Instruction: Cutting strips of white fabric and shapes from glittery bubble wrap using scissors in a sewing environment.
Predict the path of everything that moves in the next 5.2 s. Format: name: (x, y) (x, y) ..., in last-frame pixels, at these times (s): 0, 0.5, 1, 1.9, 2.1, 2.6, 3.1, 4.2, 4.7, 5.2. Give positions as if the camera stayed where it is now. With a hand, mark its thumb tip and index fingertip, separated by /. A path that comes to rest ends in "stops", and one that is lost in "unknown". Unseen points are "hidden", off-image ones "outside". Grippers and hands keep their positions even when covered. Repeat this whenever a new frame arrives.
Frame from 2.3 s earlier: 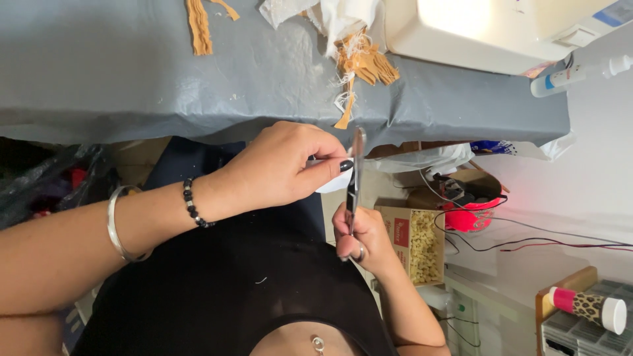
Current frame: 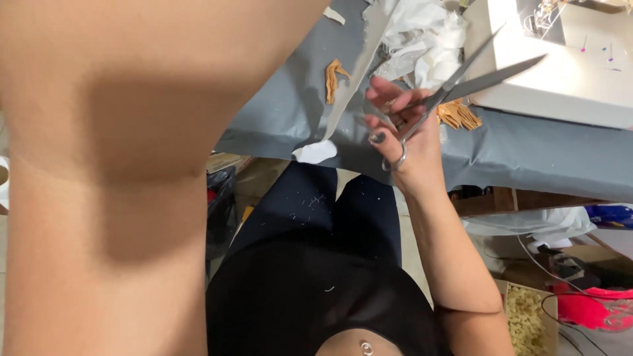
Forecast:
metal scissors: (435, 100) (515, 113) (489, 95) (458, 74) (460, 81) (420, 82) (325, 61) (335, 30) (312, 45) (446, 52)
white scalloped fabric strip: (356, 74) (392, 87) (321, 55) (291, 115) (294, 116) (276, 107) (289, 116) (293, 109) (289, 102) (275, 57)
right hand: (370, 128)/(392, 104) (445, 157)/(467, 145) (535, 94)/(548, 84) (443, 116)/(449, 103) (441, 117)/(448, 104) (404, 113)/(407, 92) (332, 88)/(332, 63) (329, 67)/(338, 50) (315, 74)/(325, 57) (420, 88)/(429, 75)

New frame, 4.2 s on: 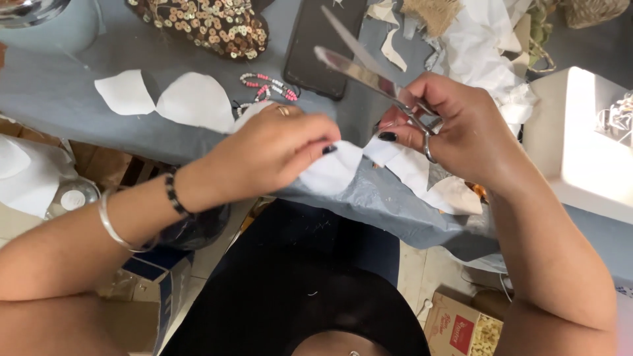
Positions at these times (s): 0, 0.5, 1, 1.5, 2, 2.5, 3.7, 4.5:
metal scissors: (401, 97) (367, 102) (520, 150) outside (550, 228) (553, 225) (553, 227) (561, 234)
white scalloped fabric strip: (331, 168) (328, 158) (323, 108) (332, 121) stops
orange fabric scrap: (377, 163) (377, 163) (377, 163) (404, 140) hidden hidden hidden hidden
crumpled white fabric piece: (477, 44) (477, 44) (477, 44) (477, 44) (477, 44) (477, 44) (564, 39) outside
left hand: (324, 146)/(332, 149) (325, 185)/(314, 180) (316, 117)/(331, 122) (396, 130)/(391, 129) unknown
right hand: (383, 135)/(398, 120) (363, 134)/(380, 120) (479, 179)/(493, 170) (549, 237)/(551, 210) (493, 250)/(490, 224) (485, 245)/(488, 223) (489, 246)/(490, 225) (501, 247)/(501, 226)

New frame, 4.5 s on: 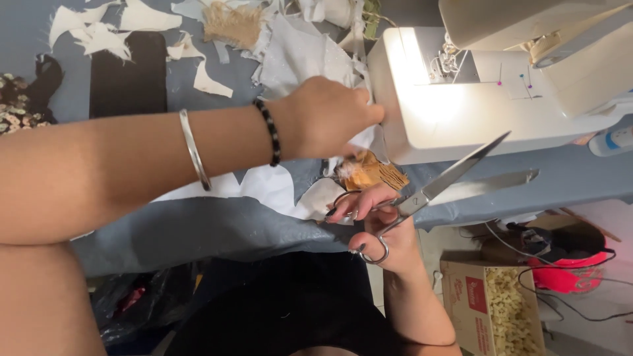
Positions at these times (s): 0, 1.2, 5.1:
metal scissors: (412, 204) (414, 193) outside
glittery translucent sheet: (300, 54) (300, 54) (361, 61)
left hand: (341, 133)/(354, 124) outside unknown
right hand: (355, 243)/(362, 216) (349, 237)/(356, 210) (534, 17)/(602, 16)

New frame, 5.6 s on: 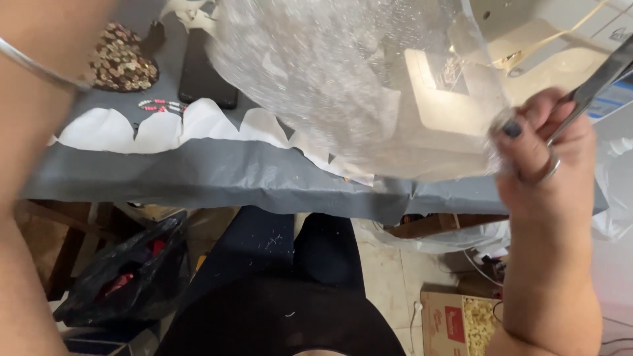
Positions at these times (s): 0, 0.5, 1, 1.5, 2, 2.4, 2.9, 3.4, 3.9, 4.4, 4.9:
metal scissors: (589, 91) (428, 199) (433, 212) (451, 223) (452, 226) (429, 237) (413, 251) (393, 247) (378, 241) (315, 281) (302, 299)
glittery translucent sheet: (361, 84) (320, 152) (321, 153) (325, 153) (325, 153) (325, 153) (325, 153) (325, 153) (328, 139) (314, 173) (313, 195)
right hand: (502, 127)/(535, 126) (382, 209)/(399, 215) (392, 216)/(405, 221) (410, 221)/(421, 228) (410, 223)/(423, 231) (386, 239)/(401, 244) (371, 255)/(387, 254) (361, 264)/(361, 249) (340, 261)/(342, 243) (293, 326)/(299, 301) (286, 348)/(286, 311)

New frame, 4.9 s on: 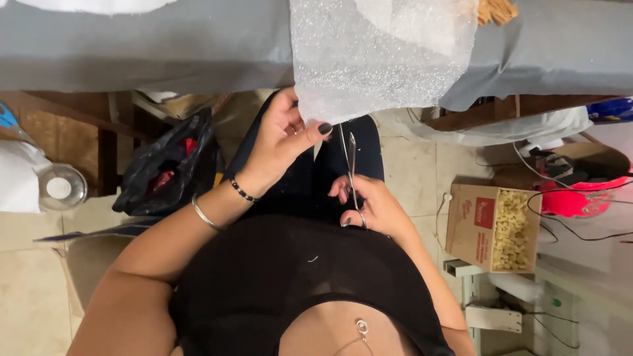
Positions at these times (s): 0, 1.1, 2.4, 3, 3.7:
metal scissors: (352, 181) (348, 162) (352, 165) stops
glittery translucent sheet: (376, 44) (371, 50) stops
left hand: (331, 123)/(313, 100) (341, 135)/(341, 122) (333, 141)/(335, 131) (339, 141)/(341, 132) (339, 139)/(347, 136)
right hand: (339, 227)/(334, 193) (328, 206)/(335, 189) (338, 214)/(338, 189) (339, 209)/(343, 194) (338, 201)/(351, 199)

